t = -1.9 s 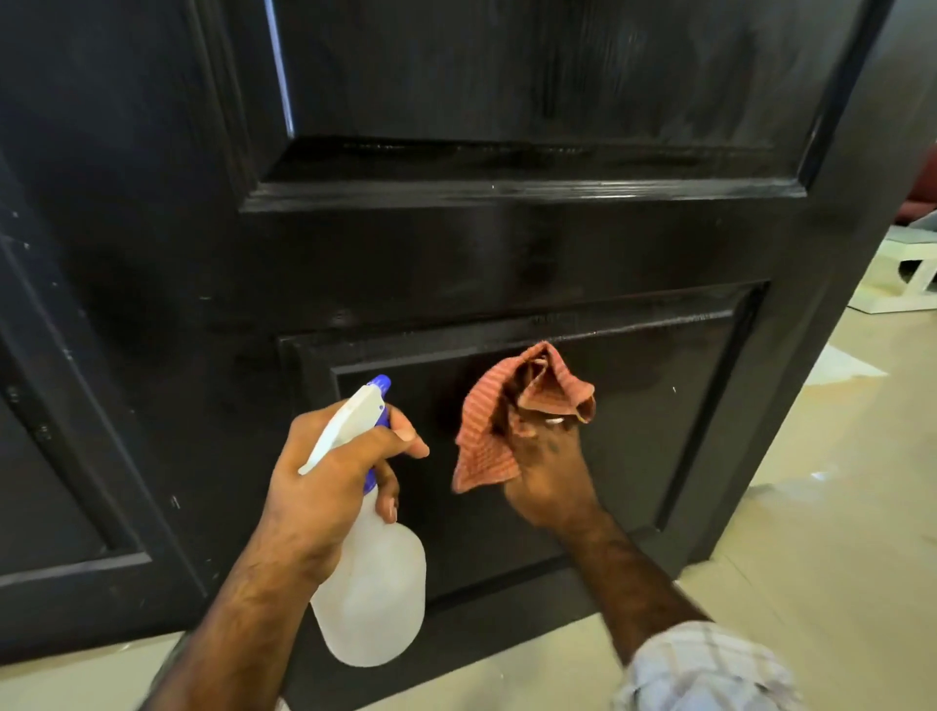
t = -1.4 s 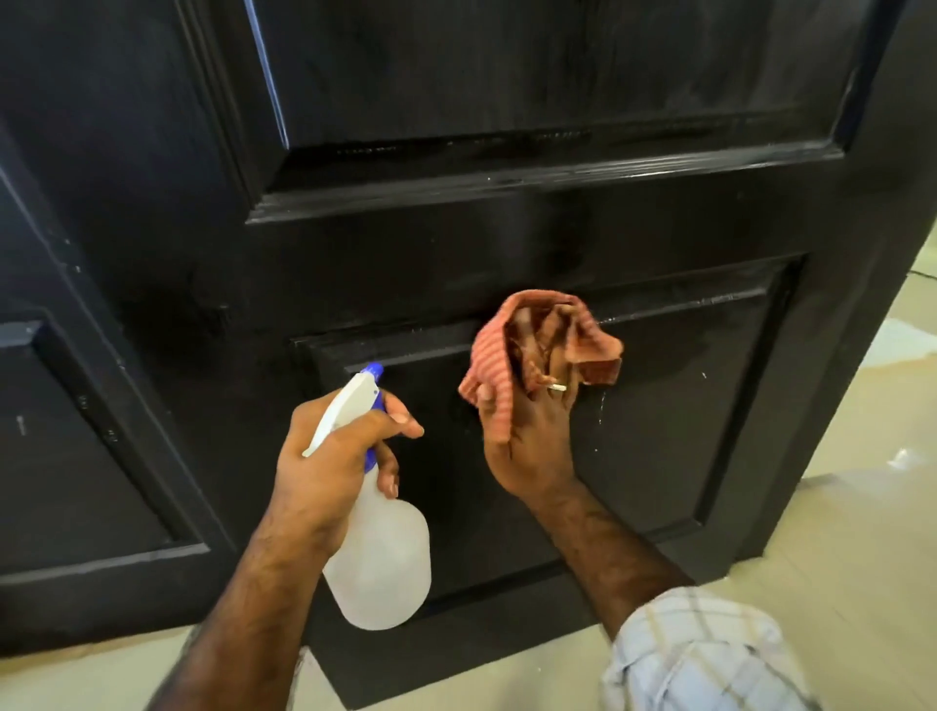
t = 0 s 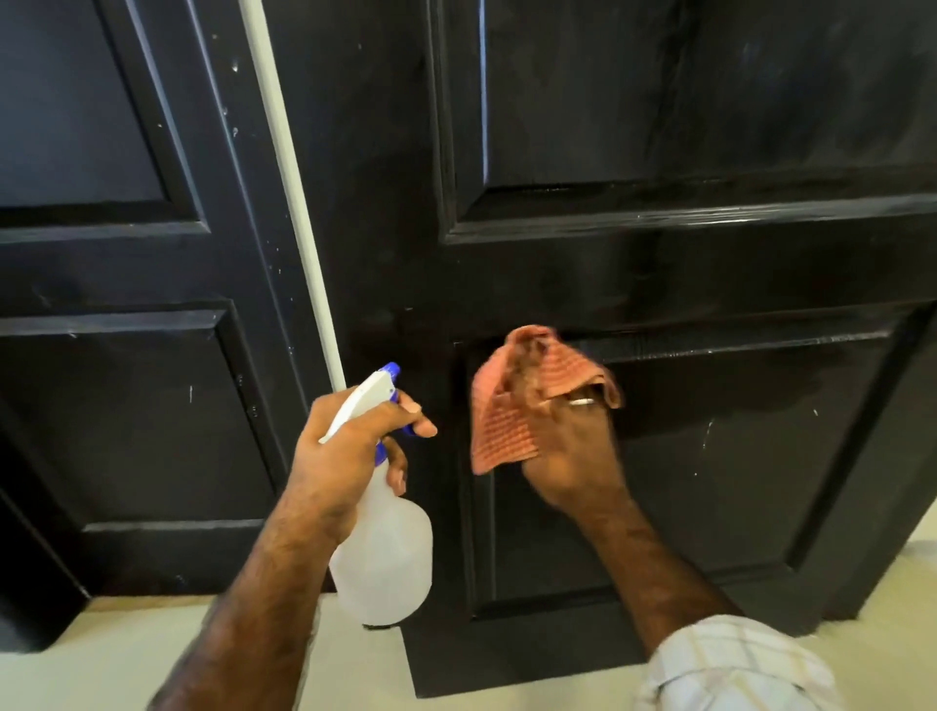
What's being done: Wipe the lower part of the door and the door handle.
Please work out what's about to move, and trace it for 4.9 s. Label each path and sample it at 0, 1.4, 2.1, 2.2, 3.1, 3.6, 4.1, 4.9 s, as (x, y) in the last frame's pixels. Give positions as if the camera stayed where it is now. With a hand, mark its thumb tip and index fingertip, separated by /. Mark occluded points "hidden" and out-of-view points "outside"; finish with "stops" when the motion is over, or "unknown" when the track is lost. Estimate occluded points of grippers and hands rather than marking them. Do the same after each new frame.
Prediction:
white spray bottle with blue nozzle: (381, 520) (341, 451) (361, 439) (368, 451) (393, 426) (414, 414) (399, 416) (297, 377)
red checkered cloth: (530, 388) (475, 262) (532, 294) (556, 337) (717, 232) (723, 234) (639, 276) (486, 156)
left hand: (405, 404)/(411, 403) (366, 340)/(366, 329) (378, 333)/(379, 327) (387, 342)/(390, 338) (418, 312)/(429, 315) (448, 292)/(454, 294) (427, 294)/(430, 291) (317, 241)/(327, 244)
right hand: (527, 424)/(518, 365) (426, 324)/(424, 249) (482, 351)/(484, 287) (549, 365)/(535, 305) (644, 211)/(714, 184) (670, 218)/(730, 191) (570, 294)/(614, 231) (471, 211)/(442, 109)

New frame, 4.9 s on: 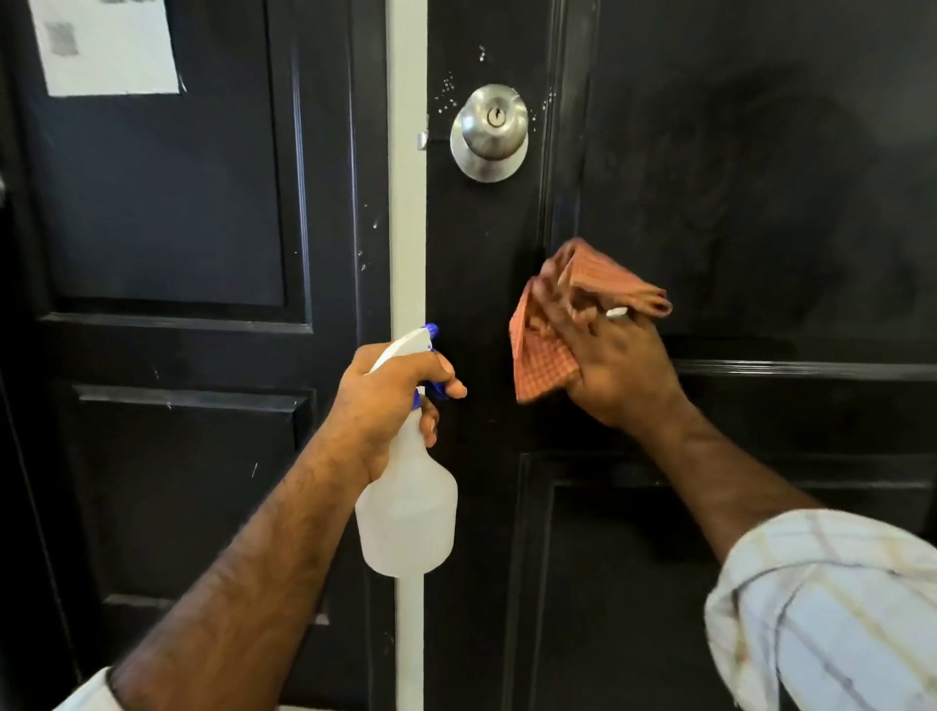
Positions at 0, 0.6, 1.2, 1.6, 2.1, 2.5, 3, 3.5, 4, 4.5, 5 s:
white spray bottle with blue nozzle: (406, 476) (360, 545) (367, 636) (369, 663) outside outside outside outside outside outside outside
red checkered cloth: (571, 312) (560, 332) (520, 391) (539, 561) (510, 636) (459, 576) (490, 563) outside outside outside outside
left hand: (440, 368)/(441, 368) (393, 449)/(405, 450) (389, 534)/(392, 534) (393, 577)/(401, 574) (404, 709)/(416, 710) outside outside outside outside outside outside
right hand: (553, 349)/(542, 278) (527, 366)/(531, 301) (487, 415)/(511, 366) (524, 582)/(504, 530) (506, 660)/(487, 625) (433, 613)/(431, 562) (445, 606)/(457, 547) outside outside outside outside

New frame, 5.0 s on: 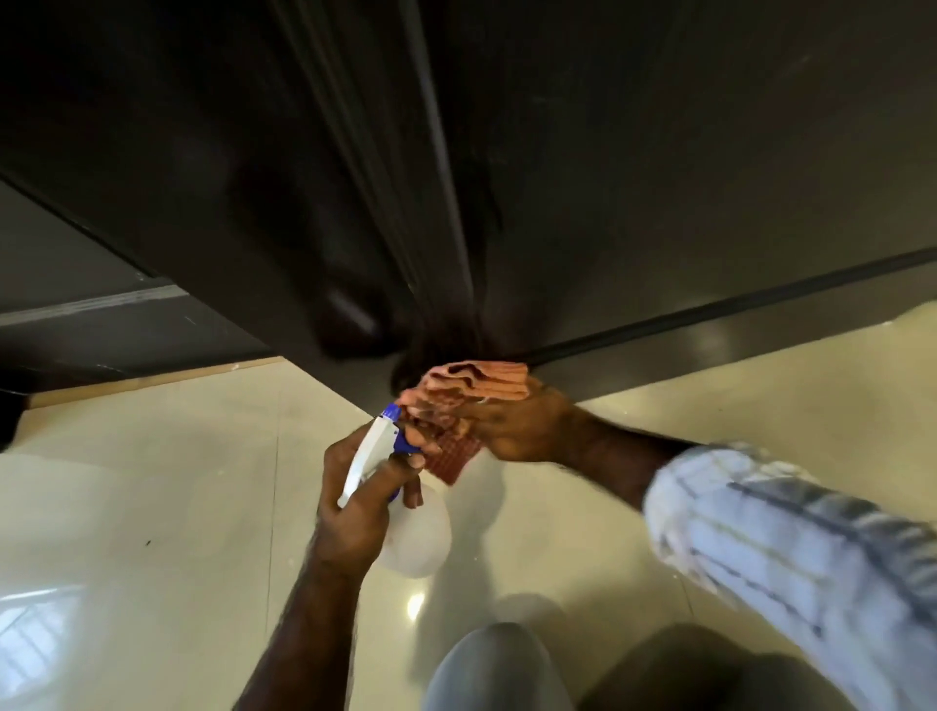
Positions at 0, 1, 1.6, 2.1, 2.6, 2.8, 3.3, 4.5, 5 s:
white spray bottle with blue nozzle: (407, 506) (475, 472) (534, 446) (589, 426) (630, 443) (655, 434) (713, 404) (829, 363) (909, 336)
red checkered cloth: (458, 406) (568, 391) hidden hidden (754, 349) (738, 345) (792, 345) outside outside
left hand: (406, 460)/(420, 458) (483, 419)/(488, 412) (550, 394)/(555, 390) (604, 374)/(611, 371) (684, 399)/(669, 402) (713, 393)/(692, 394) (757, 368)/(762, 369) (901, 313)/(894, 319) outside
right hand: (475, 417)/(447, 403) (583, 406)/(585, 373) unknown

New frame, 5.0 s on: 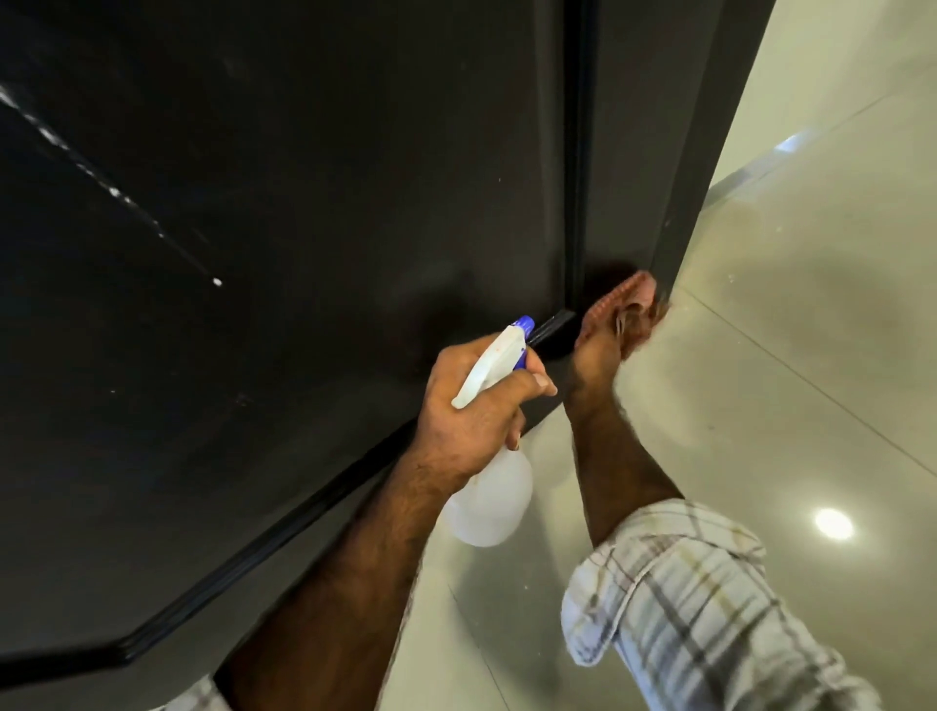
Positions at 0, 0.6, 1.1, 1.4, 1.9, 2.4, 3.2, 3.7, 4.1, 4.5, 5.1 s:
white spray bottle with blue nozzle: (493, 452) (497, 414) (480, 334) (439, 311) (305, 36) hidden hidden hidden hidden hidden hidden
red checkered cloth: (624, 309) (667, 178) (669, 52) (685, 165) outside hidden hidden hidden hidden hidden hidden
left hand: (536, 375)/(540, 382) (558, 291)/(544, 335) (521, 142)/(538, 163) (502, 42)/(526, 97) outside unknown
right hand: (618, 301)/(632, 305) (636, 179)/(663, 182) (608, 49)/(608, 80) (665, 104)/(641, 176) outside unknown

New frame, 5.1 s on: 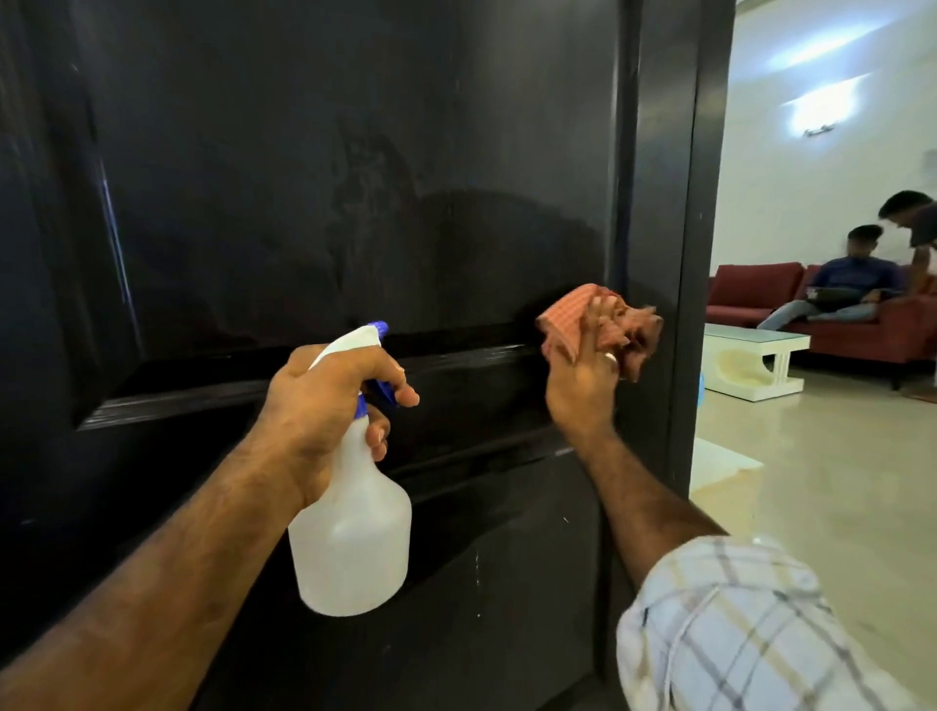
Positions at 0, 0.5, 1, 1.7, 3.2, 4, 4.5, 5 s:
white spray bottle with blue nozzle: (353, 491) (381, 481) (315, 651) outside outside outside outside outside
red checkered cloth: (600, 330) (616, 315) (492, 488) (587, 459) (545, 577) (369, 586) (258, 590) (267, 550)
left hand: (396, 371)/(400, 371) (420, 374)/(422, 373) (355, 527)/(366, 532) (387, 604)/(384, 606) outside outside outside outside
right hand: (556, 333)/(593, 302) (566, 322)/(573, 321) (461, 517)/(463, 461) (539, 469)/(580, 421) (526, 596)/(539, 543) (300, 645)/(319, 572) (227, 649)/(210, 581) (220, 613)/(224, 538)

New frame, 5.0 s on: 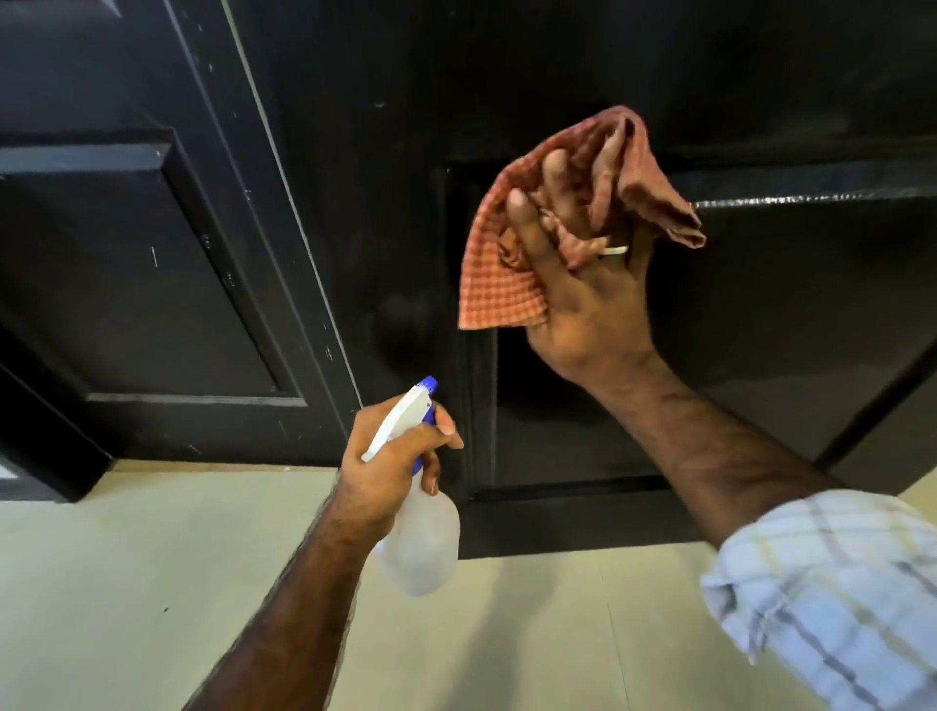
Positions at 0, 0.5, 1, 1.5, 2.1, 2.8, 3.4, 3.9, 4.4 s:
white spray bottle with blue nozzle: (417, 503) (382, 557) (402, 556) (401, 557) (441, 557) (515, 521) (558, 491) (613, 487) (651, 481)
red checkered cloth: (571, 217) (549, 253) (593, 367) (514, 476) (632, 448) (716, 386) (753, 376) (843, 382) (912, 367)
left hand: (440, 428)/(446, 431) (403, 481)/(413, 485) (425, 483)/(430, 488) (417, 492)/(425, 494) (459, 499)/(468, 505) (528, 472)/(529, 478) (567, 440)/(568, 447) (628, 440)/(631, 445) (670, 435)/(672, 441)
right hand: (516, 271)/(530, 192) (501, 295)/(518, 219) (569, 390)/(567, 349) (534, 501)/(510, 463) (610, 453)/(605, 408) (650, 388)/(685, 352) (694, 368)/(732, 350) (799, 352)/(800, 352) (864, 338)/(865, 340)

